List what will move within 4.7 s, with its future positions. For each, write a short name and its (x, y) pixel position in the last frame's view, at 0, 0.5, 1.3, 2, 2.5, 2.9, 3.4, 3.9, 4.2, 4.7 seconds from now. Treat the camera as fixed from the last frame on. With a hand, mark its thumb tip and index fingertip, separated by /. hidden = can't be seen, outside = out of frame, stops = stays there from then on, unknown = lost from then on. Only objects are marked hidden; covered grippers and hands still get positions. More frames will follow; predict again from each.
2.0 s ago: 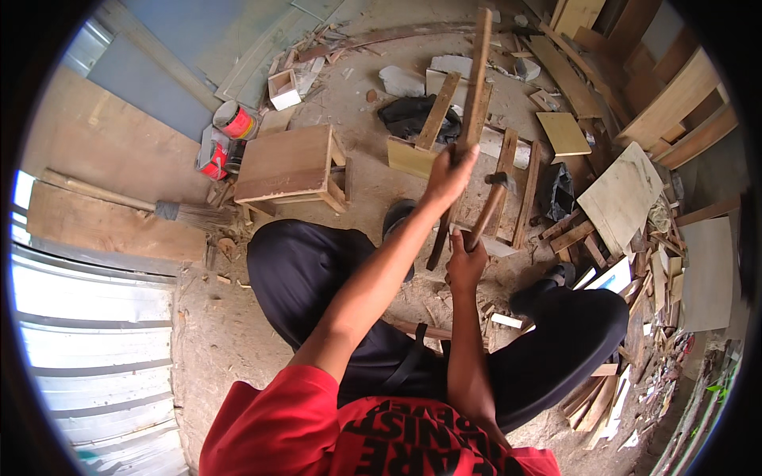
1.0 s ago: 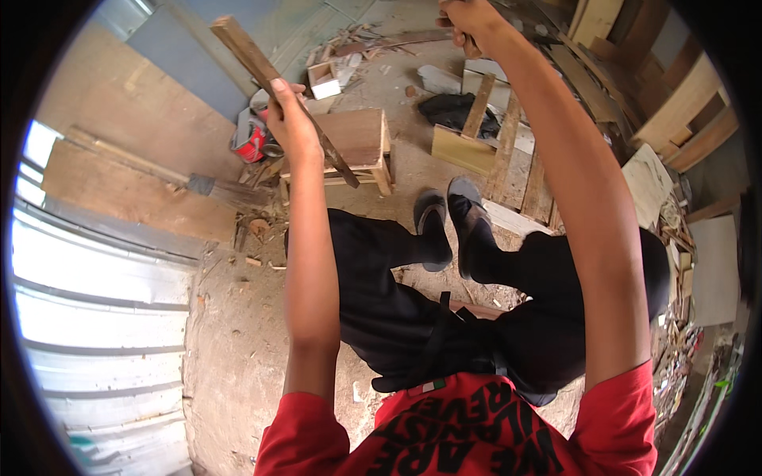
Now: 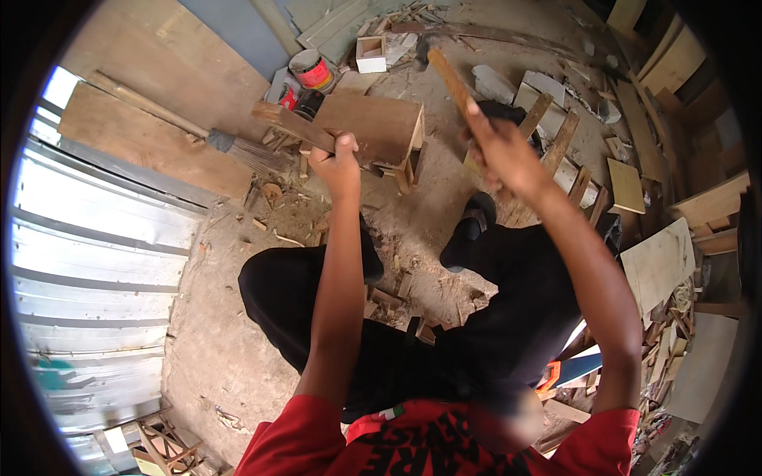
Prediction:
long dark wooden slat: (321, 139) (323, 170) (331, 176) (369, 119) (369, 123) stops
claw hammer with wooden handle: (460, 93) (400, 162) (449, 198) (416, 152) (431, 162) (410, 149) (415, 153) (410, 136) (420, 166) (412, 146)
left hand: (339, 127)/(346, 139) (346, 147)/(327, 144) (281, 146)/(318, 156) (360, 145)/(365, 153) (389, 162)/(397, 171) (400, 178)/(405, 186) (405, 184)/(409, 191) stops
right hand: (471, 111)/(471, 145) (407, 182)/(413, 196) (426, 235)/(446, 233) (405, 188)/(417, 189) (422, 186)/(427, 193) (411, 174)/(422, 185) (418, 177)/(428, 187) (411, 167)/(421, 181) (422, 191)/(432, 202) (414, 171)/(424, 185)

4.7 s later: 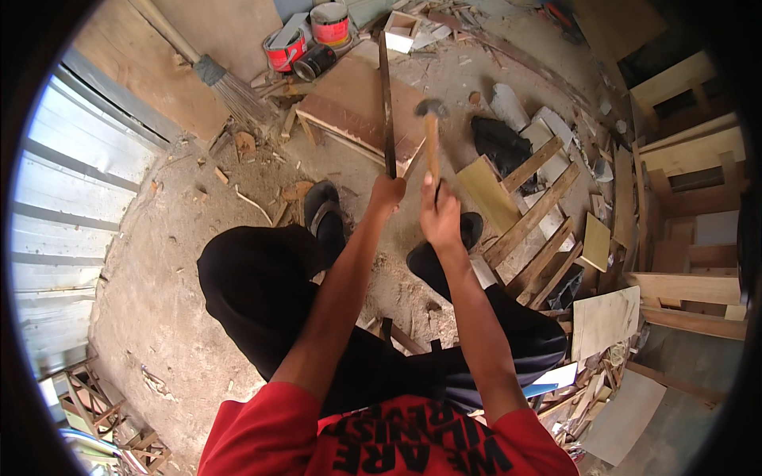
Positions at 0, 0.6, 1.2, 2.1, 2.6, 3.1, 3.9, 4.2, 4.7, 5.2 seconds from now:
long dark wooden slat: (387, 109) (388, 107) (409, 94) (386, 199) (408, 198) (408, 193) (381, 185) (385, 189) (389, 188) (405, 189)
claw hammer with wooden handle: (432, 150) (438, 244) (472, 178) (424, 225) (456, 236) (410, 261) (414, 262) (408, 266) (407, 260) (405, 251)
left hand: (399, 180)/(400, 189) (403, 183)/(404, 186) (431, 223)/(429, 211) (339, 171)/(379, 171) (378, 171)/(401, 162) (382, 147)/(396, 145) (328, 125)/(356, 130) (327, 126)/(357, 137) (334, 123)/(361, 134) (358, 139)/(391, 151)
right hand: (428, 179)/(429, 194) (426, 259)/(424, 274) (433, 211)/(449, 206) (407, 256)/(428, 243) (439, 255)/(434, 269) (409, 285)/(418, 285) (408, 282)/(415, 287) (403, 280)/(407, 290) (400, 277)/(401, 286) (397, 265)/(401, 274)

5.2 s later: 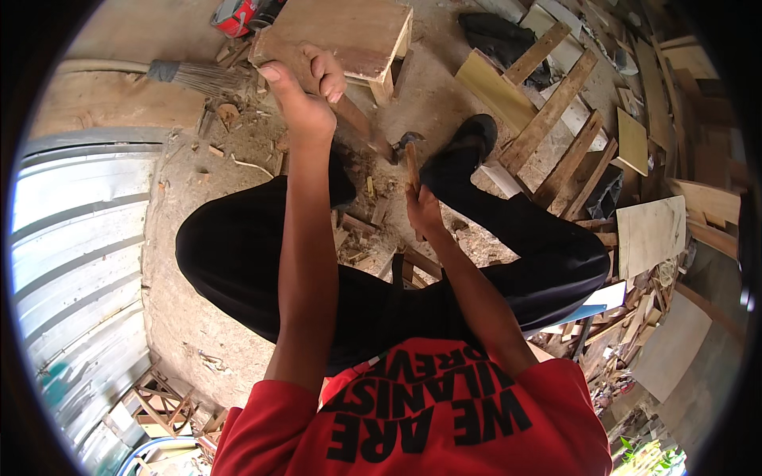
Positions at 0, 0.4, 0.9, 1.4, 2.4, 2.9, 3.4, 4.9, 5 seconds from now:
long dark wooden slat: (338, 105) (367, 102) (328, 108) (327, 109) (356, 102) (365, 96) (391, 96) (351, 127) (352, 122)
claw hammer with wooden handle: (412, 170) (422, 104) (428, 164) (424, 170) (426, 174) (418, 176) (413, 180) (443, 128) (430, 149)
left hand: (244, 77)/(316, 70) (316, 93)/(373, 87) (208, 90)/(292, 84) (210, 89)/(295, 87) (353, 64)/(343, 91) (380, 57)/(366, 86) (405, 56)/(407, 80) (310, 126)/(343, 127) (314, 125)/(346, 127)
right hand: (406, 187)/(415, 196) (411, 130)/(417, 138) (426, 180)/(429, 188) (424, 178)/(430, 190) (424, 184)/(428, 190) (408, 179)/(415, 184) (396, 188)/(398, 193) (439, 164)/(446, 164) (435, 173)/(443, 173)

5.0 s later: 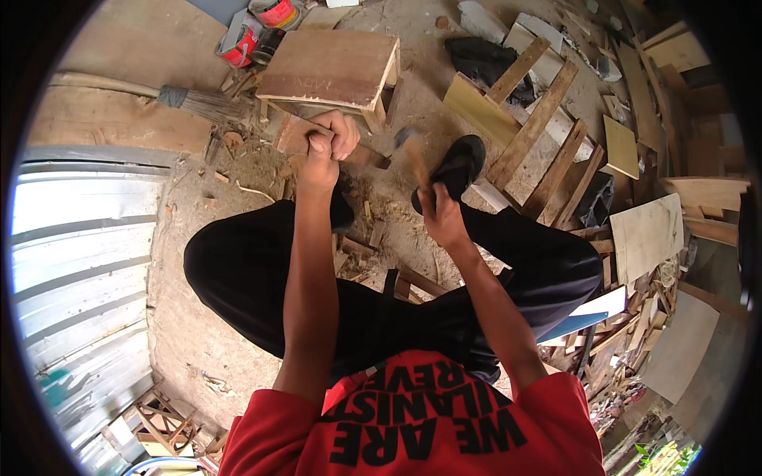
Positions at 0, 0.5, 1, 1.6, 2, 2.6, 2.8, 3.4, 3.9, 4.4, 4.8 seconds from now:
long dark wooden slat: (338, 145) (342, 143) (329, 92) (323, 90) (325, 63) (339, 64) (356, 73) (360, 79) (361, 84) (360, 83) (359, 65)
claw hammer with wooden handle: (419, 170) (416, 182) (420, 179) (427, 175) (428, 173) (421, 165) (419, 140) (411, 116) (417, 114) (402, 113) (414, 101)
left hand: (305, 147)/(335, 151) (316, 132)/(339, 143) (311, 31)/(320, 60) (336, 74)/(327, 74) (304, 16)/(301, 22) (331, 18)/(330, 34) (346, 32)/(339, 46) (350, 37)/(335, 50) (349, 36)/(333, 49) (346, 37)/(331, 50) (341, 22)/(334, 33)
right hand: (424, 193)/(432, 193) (423, 210)/(432, 203) (420, 204)/(430, 206) (423, 197)/(433, 203) (424, 196)/(434, 200) (417, 194)/(421, 192) (415, 170)/(418, 172) (411, 142)/(417, 140) (411, 141)/(419, 138) (409, 139)/(417, 138) (410, 132)/(419, 134)

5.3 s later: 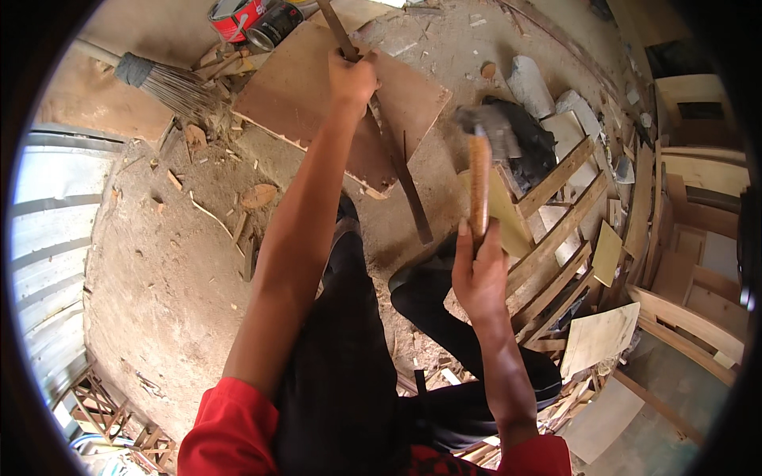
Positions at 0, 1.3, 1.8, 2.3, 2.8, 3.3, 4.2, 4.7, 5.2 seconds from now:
long dark wooden slat: (379, 117) hidden (628, 425) (585, 379) (566, 379) (585, 338) (522, 239) (516, 245) (501, 234)
claw hammer with wooden handle: (479, 182) (585, 382) (564, 442) (550, 426) (537, 439) (528, 462) (521, 438) (510, 412) (478, 388)
right hand: (459, 231)/(471, 229) (534, 427)/(572, 399) (529, 466)/(569, 448) (514, 464)/(542, 435) (503, 473)/(529, 448) outside/(494, 473) (475, 475)/(480, 455) (466, 453)/(475, 432) (433, 428)/(436, 404)

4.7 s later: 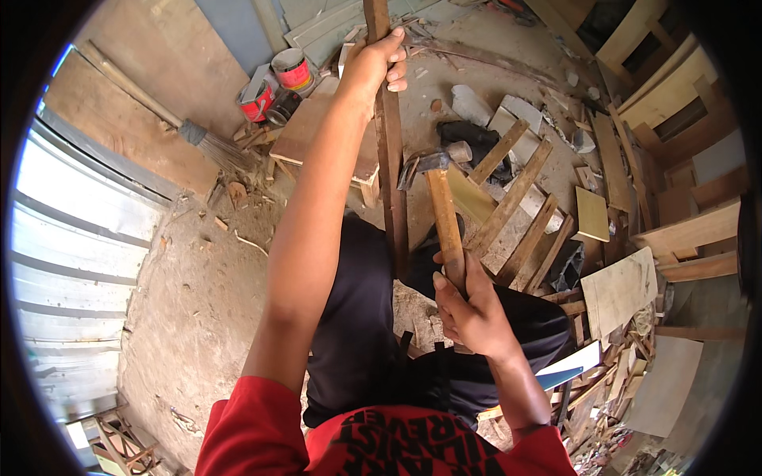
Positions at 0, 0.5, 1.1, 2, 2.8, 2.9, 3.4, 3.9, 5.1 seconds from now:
long dark wooden slat: (388, 125) (387, 129) (386, 139) (376, 130) (386, 132) (390, 134) (363, 120) (363, 123) (380, 150)
claw hammer with wooden handle: (446, 224) (430, 234) (443, 234) (419, 237) (416, 241) (412, 242) (422, 225) (492, 178) (449, 222)
left hand: (402, 32)/(396, 46) (400, 38)/(394, 50) (403, 59)/(396, 69) (398, 64)/(389, 74) (414, 57)/(399, 76) (427, 62)/(410, 79) (373, 46)/(366, 71) (376, 49)/(367, 71) (378, 58)/(402, 95)
right hand: (438, 283)/(438, 263) (410, 279)/(411, 265) (435, 277)/(433, 268) (408, 270)/(407, 277) (405, 276)/(409, 284) (400, 271)/(401, 281) (420, 263)/(431, 270) (465, 204)/(459, 213) (459, 258)/(466, 255)

